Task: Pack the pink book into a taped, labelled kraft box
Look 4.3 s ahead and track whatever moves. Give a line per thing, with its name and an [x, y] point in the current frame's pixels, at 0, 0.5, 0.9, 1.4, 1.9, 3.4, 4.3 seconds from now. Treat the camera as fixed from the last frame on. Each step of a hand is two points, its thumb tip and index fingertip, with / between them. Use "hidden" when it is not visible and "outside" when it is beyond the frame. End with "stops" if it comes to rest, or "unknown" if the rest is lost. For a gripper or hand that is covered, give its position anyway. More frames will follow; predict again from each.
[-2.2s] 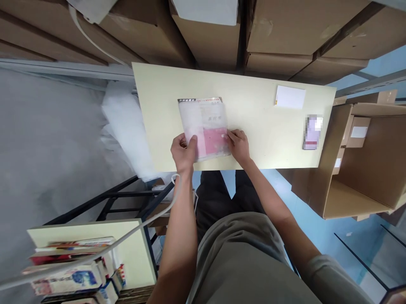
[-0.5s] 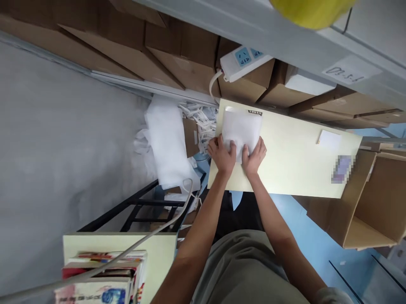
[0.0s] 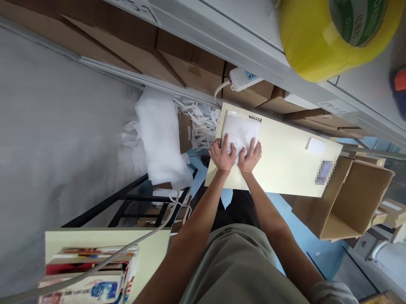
long kraft box with white labels: hidden hidden hidden outside outside outside [312, 196]
left hand: [232, 144]/[227, 135] [235, 143]/[227, 131] [184, 235]/[166, 231] outside outside outside [293, 199]/[284, 181]
right hand: [244, 148]/[252, 139] [246, 143]/[253, 133] [227, 197]/[231, 172] outside outside [317, 294]/[334, 249] [343, 211]/[329, 189]

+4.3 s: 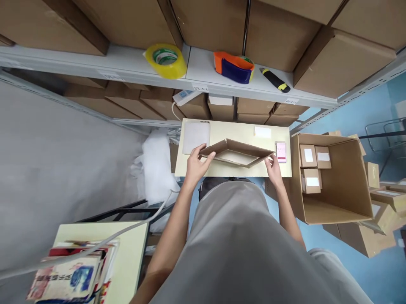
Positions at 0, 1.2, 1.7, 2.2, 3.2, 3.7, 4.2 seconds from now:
left hand: [213, 153]/[208, 145] [225, 155]/[213, 139] [223, 151]/[221, 141] [216, 144]/[222, 143] [220, 138]/[219, 141] [223, 143]/[219, 141] [216, 143]/[212, 142]
right hand: [265, 158]/[266, 153] [253, 157]/[256, 151] [253, 153]/[256, 145] [260, 148]/[251, 148] [259, 137]/[249, 143] [256, 143]/[255, 145] [248, 144]/[252, 144]

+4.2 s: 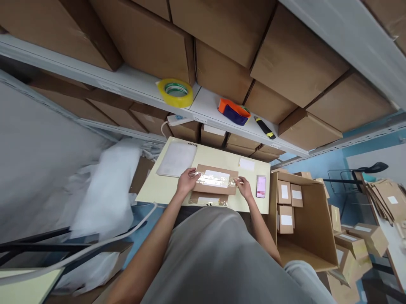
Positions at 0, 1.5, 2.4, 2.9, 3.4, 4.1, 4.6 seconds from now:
orange and blue tape dispenser: [233, 111] [229, 182] [233, 190] [244, 188] [224, 194] [222, 179] [221, 181]
left hand: [200, 172]/[196, 169] [210, 193]/[213, 193] [222, 186]/[222, 183] [237, 184]/[234, 185] [210, 181]/[207, 183] [190, 175]/[188, 176] [190, 179]/[189, 180]
right hand: [233, 177]/[236, 177] [213, 188]/[220, 188] [232, 200]/[232, 196] [244, 198]/[246, 197] [224, 199]/[233, 201] [216, 183]/[232, 183] [215, 186]/[230, 187]

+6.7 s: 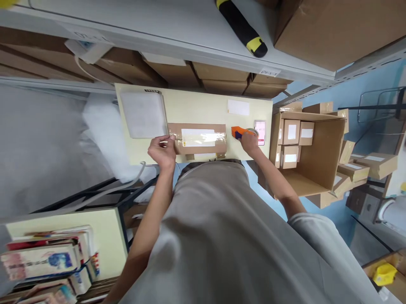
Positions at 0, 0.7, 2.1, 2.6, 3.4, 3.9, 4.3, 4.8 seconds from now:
long kraft box with white labels: [198, 139] [196, 141] [195, 131] [186, 119] [186, 126] [183, 128] [185, 127] [185, 126]
orange and blue tape dispenser: [244, 133] [237, 140] [237, 140] [237, 140] [237, 140] [237, 140] [234, 141] [229, 141]
left hand: [173, 136]/[171, 138] [173, 139]/[173, 135] [156, 118]/[163, 118] unknown
right hand: [238, 141]/[241, 139] [221, 139]/[227, 135] [222, 131]/[226, 127] [224, 133]/[225, 129] [199, 138]/[220, 122] [225, 135]/[227, 136] [227, 135]/[231, 139] [225, 138]/[235, 134]

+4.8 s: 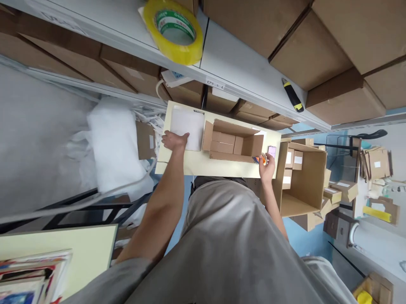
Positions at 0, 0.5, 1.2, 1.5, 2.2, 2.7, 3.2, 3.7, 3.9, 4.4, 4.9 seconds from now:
pink book in white foam wrap: [187, 128] [188, 127] [246, 137] [244, 138] [241, 146] [238, 145] [235, 144] [235, 144] [235, 144] [237, 145] [238, 146]
orange and blue tape dispenser: [261, 159] [261, 159] [272, 160] stops
left hand: [188, 129]/[169, 130] [191, 132]/[178, 131] [226, 143]/[231, 136] [224, 142]/[231, 136] unknown
right hand: [261, 156]/[264, 154] [264, 160]/[264, 159] [248, 144]/[248, 138] [253, 147]/[258, 137] [255, 155]/[249, 144] [245, 150]/[244, 142] [247, 146]/[242, 142] [244, 148]/[240, 144] [244, 150]/[240, 148] [244, 151]/[241, 143] [240, 163]/[245, 150]

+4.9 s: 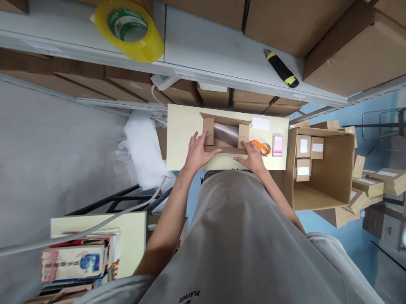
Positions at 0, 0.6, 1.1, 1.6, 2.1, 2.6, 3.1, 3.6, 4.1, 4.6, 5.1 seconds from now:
long kraft box with white labels: [225, 134] [224, 144] [225, 143] [225, 143] [225, 143] [224, 143] stops
orange and blue tape dispenser: [261, 148] [261, 148] [261, 148] [260, 144] [261, 146] [259, 139] [201, 147] [199, 144] [197, 142] [212, 145] [209, 144]
left hand: [217, 148]/[205, 129] [211, 146]/[199, 131] [210, 145]/[209, 142] [207, 143]/[212, 142] [231, 146]/[228, 145] [223, 144]/[228, 143] [200, 139]/[209, 140] [205, 136]/[209, 142] [207, 143]/[207, 144] [189, 143]/[190, 144] [197, 140]/[196, 142]
right hand: [236, 155]/[241, 141] [244, 148]/[246, 138] [244, 147]/[243, 145] [253, 145]/[252, 147] [258, 152]/[259, 148] [258, 143]/[257, 144] [217, 149]/[228, 149] [217, 150]/[229, 149] [214, 150]/[226, 150] [224, 152]/[239, 152] [220, 150]/[237, 152]

